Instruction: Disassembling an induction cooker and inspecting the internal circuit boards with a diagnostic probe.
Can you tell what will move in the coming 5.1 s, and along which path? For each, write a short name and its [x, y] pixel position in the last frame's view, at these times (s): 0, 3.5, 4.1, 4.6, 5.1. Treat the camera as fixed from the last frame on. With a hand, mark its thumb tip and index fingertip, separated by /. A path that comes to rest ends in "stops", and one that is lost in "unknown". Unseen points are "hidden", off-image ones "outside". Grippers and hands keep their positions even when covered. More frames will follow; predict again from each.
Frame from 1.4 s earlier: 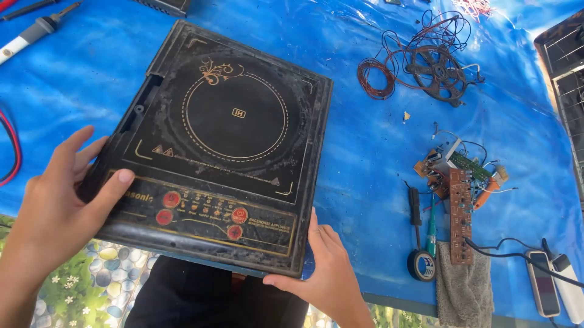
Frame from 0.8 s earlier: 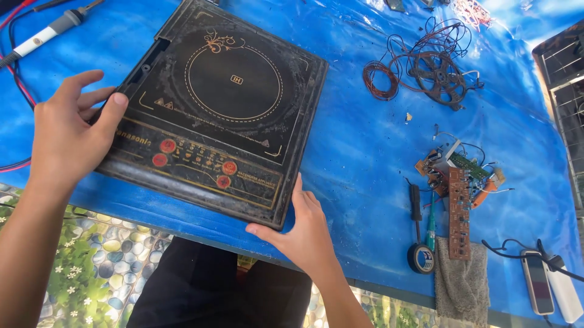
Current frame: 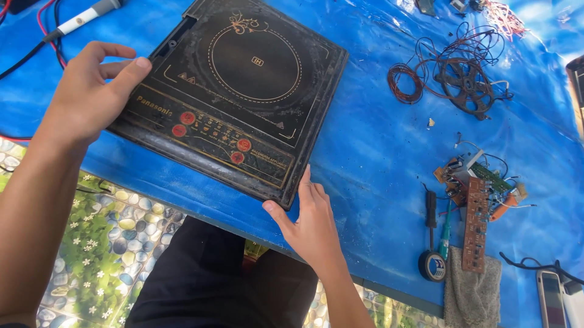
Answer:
black induction cooker top cover: [235, 94] [234, 91] [247, 80] [273, 82] [357, 83]
black cooker base with circuit boards: [232, 98] [251, 93] stops
left hand: [145, 63]/[135, 56] [147, 161]/[140, 99] unknown
right hand: [266, 203]/[305, 166] [307, 185]/[322, 153] [315, 195]/[321, 164] [306, 197]/[320, 167] [320, 199]/[328, 169]

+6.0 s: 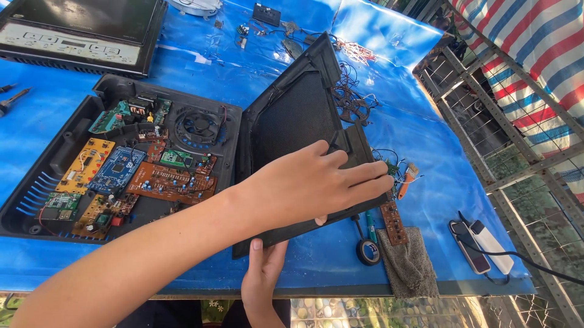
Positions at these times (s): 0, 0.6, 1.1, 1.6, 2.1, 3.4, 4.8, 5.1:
black induction cooker top cover: [306, 137] [305, 137] [303, 142] [297, 166] [293, 185] [290, 190] stops
left hand: [325, 221]/[393, 177] [322, 223]/[394, 177] [312, 235]/[393, 178] [392, 223]/[386, 211] [289, 273]/[300, 247] [264, 283]/[264, 259] [200, 260]/[184, 249] [201, 261]/[182, 252]
right hand: [258, 241]/[282, 210] [255, 237]/[282, 210] [258, 237]/[283, 210] [409, 246]/[384, 195] [412, 247]/[383, 215] [313, 279]/[308, 266] [240, 270]/[250, 269] [239, 268]/[250, 268]

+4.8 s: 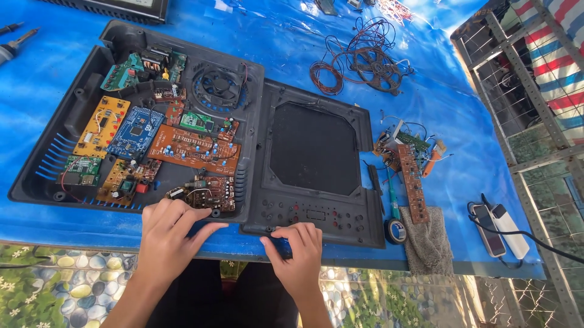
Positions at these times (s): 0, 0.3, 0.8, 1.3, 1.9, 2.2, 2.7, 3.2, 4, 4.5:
teal tester screwdriver: [393, 199] [393, 199] [393, 199] [393, 199] [393, 199] [393, 199] [397, 186] [368, 172] [263, 88] [264, 97]
right hand: [262, 238]/[273, 238] [262, 237]/[273, 237] [258, 239]/[273, 236] [266, 231]/[273, 233] [265, 229]/[273, 228] [361, 195]/[361, 193] [394, 198]/[401, 197] [368, 176]/[382, 169] [260, 85]/[274, 69] [263, 91]/[274, 81]

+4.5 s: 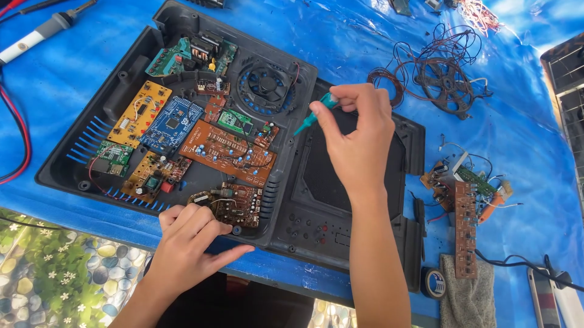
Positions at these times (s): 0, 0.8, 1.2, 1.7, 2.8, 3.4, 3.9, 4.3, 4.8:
teal tester screwdriver: [316, 113] [331, 109] [305, 117] [317, 126] [324, 121] [331, 117] [321, 131] stops
right hand: [315, 105]/[331, 96] [332, 99]/[349, 91] [299, 125]/[302, 111] [315, 119]/[326, 118] [328, 102]/[337, 111] [336, 101]/[344, 108] [320, 126]/[315, 116] [324, 126]/[332, 131] [303, 141]/[306, 131]

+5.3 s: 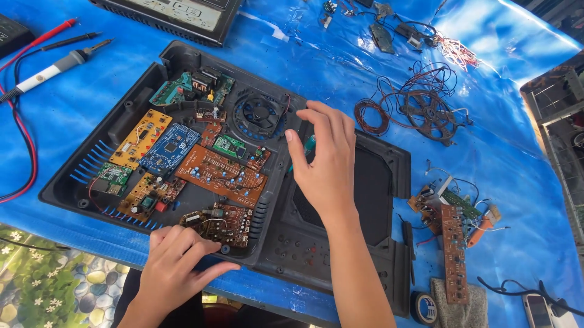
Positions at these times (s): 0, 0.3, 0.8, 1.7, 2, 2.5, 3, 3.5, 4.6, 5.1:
teal tester screwdriver: [305, 151] [305, 151] [305, 151] [305, 151] [305, 151] [294, 162] [299, 153] [419, 139] [455, 183] [385, 203]
right hand: [289, 132]/[297, 116] [277, 135]/[294, 102] [262, 148]/[300, 101] [270, 155]/[292, 116] [280, 144]/[304, 114] [278, 150]/[276, 147] [290, 149]/[290, 136] [419, 121]/[436, 92] [417, 140]/[508, 96] [355, 185]/[346, 177]

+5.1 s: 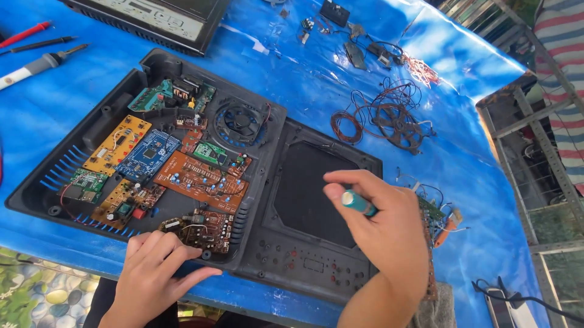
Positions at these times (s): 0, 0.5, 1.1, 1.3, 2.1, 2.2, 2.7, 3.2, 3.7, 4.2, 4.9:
teal tester screwdriver: [359, 204] [333, 217] [301, 200] [296, 202] [280, 190] [255, 189] [216, 182] [206, 184] [203, 180] [216, 184] [256, 204]
left hand: [217, 273]/[196, 257] [220, 272]/[197, 256] [223, 310]/[215, 260] outside outside/[216, 327] [191, 304]/[208, 290] [221, 252]/[197, 187] [200, 256]/[176, 219] [209, 246]/[183, 218] [208, 244]/[185, 222] [230, 247]/[200, 212]
right hand: [331, 188]/[323, 182] [316, 199]/[292, 182] [288, 209]/[282, 180] [285, 210]/[275, 189] [276, 181]/[295, 150] [263, 173]/[279, 160] [220, 177]/[242, 164] [207, 186]/[219, 177] [208, 179]/[205, 170] [212, 183]/[229, 176] [264, 203]/[272, 195]

